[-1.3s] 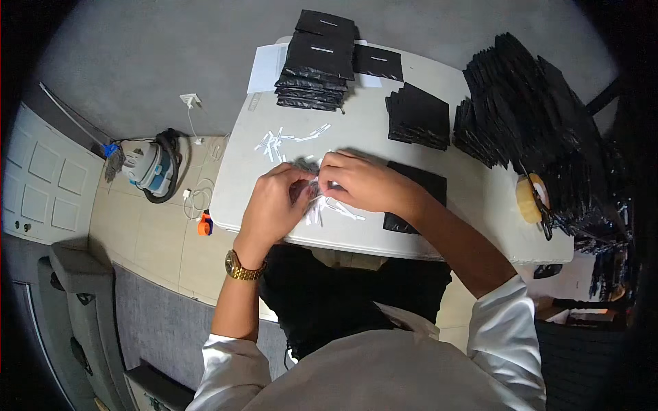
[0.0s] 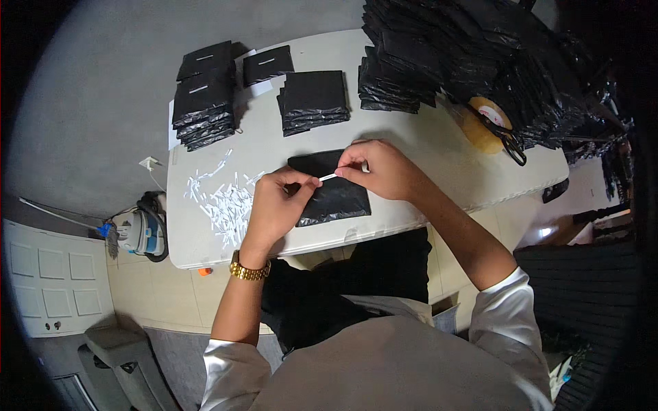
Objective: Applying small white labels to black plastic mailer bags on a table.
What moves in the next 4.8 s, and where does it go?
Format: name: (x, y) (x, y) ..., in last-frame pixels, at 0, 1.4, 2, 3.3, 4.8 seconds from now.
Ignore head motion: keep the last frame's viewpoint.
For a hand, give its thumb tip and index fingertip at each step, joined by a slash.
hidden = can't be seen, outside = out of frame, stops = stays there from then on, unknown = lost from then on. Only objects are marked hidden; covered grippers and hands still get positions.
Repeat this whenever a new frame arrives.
piece of clear tape: hidden hidden hidden (225, 264) (325, 183)
left hand: (310, 186)/(316, 182) (314, 191)/(313, 181) (319, 205)/(322, 183) (210, 263)/(207, 252) (299, 185)/(297, 176)
right hand: (338, 175)/(341, 172) (343, 185)/(344, 176) (343, 199)/(334, 180) (240, 265)/(238, 249) (344, 184)/(344, 180)

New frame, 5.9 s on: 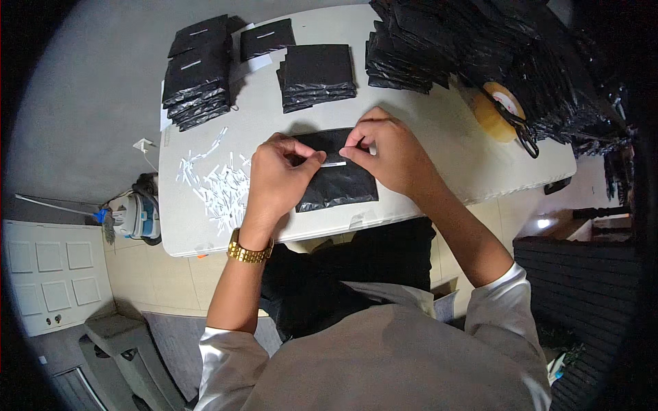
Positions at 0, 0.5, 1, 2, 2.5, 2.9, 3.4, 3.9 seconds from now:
left hand: (322, 157)/(313, 161) (322, 162)/(312, 160) (302, 163)/(291, 159) (324, 187)/(325, 155) (324, 196)/(321, 161) (316, 192)/(314, 159) (326, 177)/(322, 137) (304, 166)/(292, 138)
right hand: (344, 155)/(351, 148) (346, 159)/(351, 151) (359, 159)/(369, 138) (342, 188)/(344, 155) (340, 195)/(343, 158) (347, 191)/(348, 158) (339, 178)/(337, 140) (359, 180)/(359, 136)

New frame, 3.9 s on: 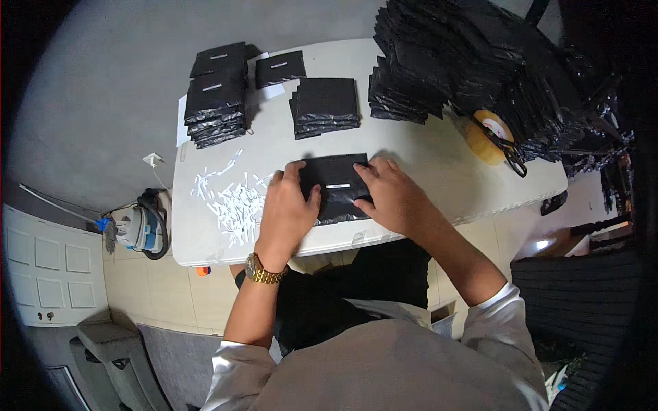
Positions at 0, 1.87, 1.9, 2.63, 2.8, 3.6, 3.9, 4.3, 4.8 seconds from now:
black plastic mailer bag: (336, 188) (286, 61) (284, 61) stops
black plastic mailer bag: (327, 100) (327, 100) (327, 100) (326, 102) (325, 103) (335, 181) (331, 187) stops
small white label strip: (337, 186) (286, 60) (284, 59) stops
left hand: (313, 189)/(303, 163) (269, 86)/(266, 71) (269, 81)/(265, 64) (303, 96)/(297, 88) (314, 107)/(302, 94) (303, 189)/(304, 176) (333, 188)/(327, 154) (331, 192)/(326, 157) (329, 192)/(325, 160)
right hand: (361, 203)/(362, 164) (301, 66)/(308, 59) (301, 60)/(306, 53) (331, 93)/(337, 76) (337, 107)/(347, 87) (361, 189)/(359, 160) (340, 186)/(337, 154) (341, 191)/(340, 157) (348, 196)/(350, 163)

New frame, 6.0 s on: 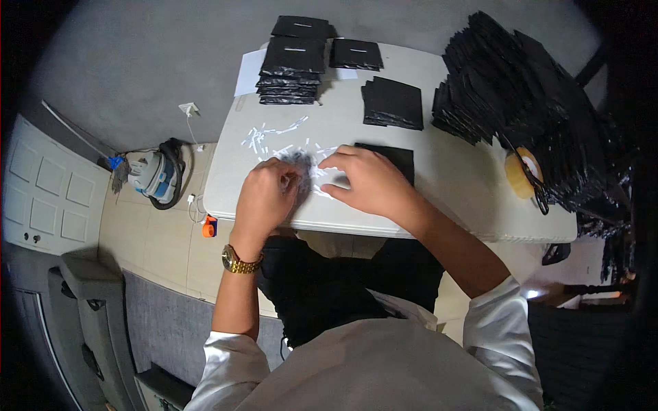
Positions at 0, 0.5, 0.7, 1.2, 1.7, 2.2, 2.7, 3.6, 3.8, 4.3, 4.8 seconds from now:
small white label strip: hidden hidden hidden (324, 152) (378, 151) (391, 158) (381, 173) (383, 173) stops
left hand: (294, 183)/(297, 172) (293, 181)/(292, 174) (297, 177)/(296, 169) (308, 153)/(313, 147) (376, 155)/(375, 135) (375, 156)/(378, 154) (368, 174)/(362, 170) (368, 191)/(375, 173) (366, 189)/(371, 173) (366, 189)/(378, 167) (369, 192)/(375, 172)
right hand: (327, 188)/(326, 166) (318, 176)/(319, 168) (321, 170)/(321, 165) (338, 165)/(335, 158) (392, 163)/(390, 153) (401, 168)/(398, 167) (392, 177)/(394, 174) (392, 198)/(391, 175) (395, 198)/(394, 177) (388, 197)/(390, 171) (390, 203)/(393, 174)

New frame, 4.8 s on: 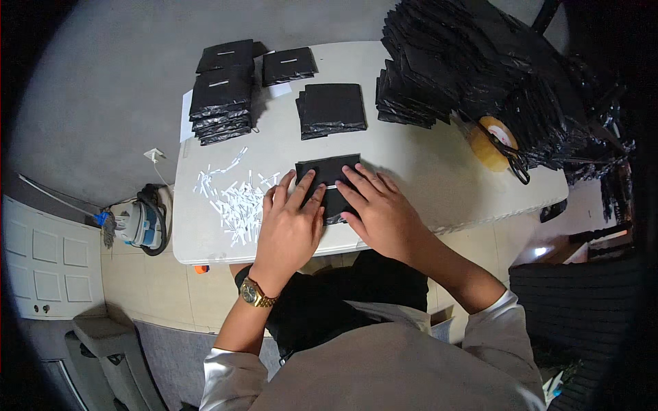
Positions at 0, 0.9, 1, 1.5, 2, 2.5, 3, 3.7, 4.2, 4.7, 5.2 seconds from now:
piece of clear tape: hidden hidden hidden (241, 263) (267, 237) (323, 193) (333, 182) (332, 181) (332, 179) (333, 185) (334, 187)
left hand: (318, 211)/(321, 189) (214, 243)/(221, 235) (206, 254)/(212, 242) (221, 265)/(218, 256) (257, 240)/(258, 236) (294, 198)/(294, 188) (323, 182)/(316, 182) (321, 182)/(312, 181) (320, 182)/(321, 167) (317, 185)/(321, 176) (318, 193)/(318, 187)
right hand: (345, 216)/(341, 186) (266, 275)/(271, 268) (258, 273)/(263, 266) (260, 268)/(261, 261) (278, 243)/(273, 226) (348, 191)/(349, 186) (342, 181)/(343, 177) (341, 180)/(346, 174) (343, 177)/(344, 171) (350, 185)/(349, 179) (350, 186)/(348, 173)

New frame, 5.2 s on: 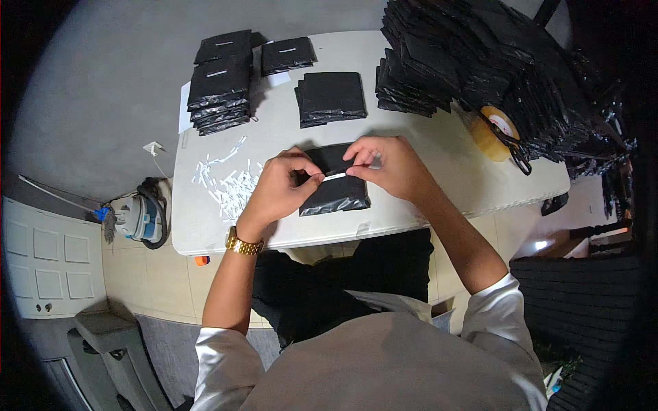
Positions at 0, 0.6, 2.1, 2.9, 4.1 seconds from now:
piece of clear tape: (334, 175) (339, 167) (351, 158) (332, 164) (332, 166)
left hand: (318, 181)/(318, 174) (325, 175)/(327, 169) (319, 177)/(300, 177) (317, 164)/(311, 165) (318, 166)/(315, 169)
right hand: (351, 173)/(348, 160) (356, 170)/(349, 151) (362, 162)/(361, 146) (346, 163)/(343, 151) (344, 166)/(345, 161)

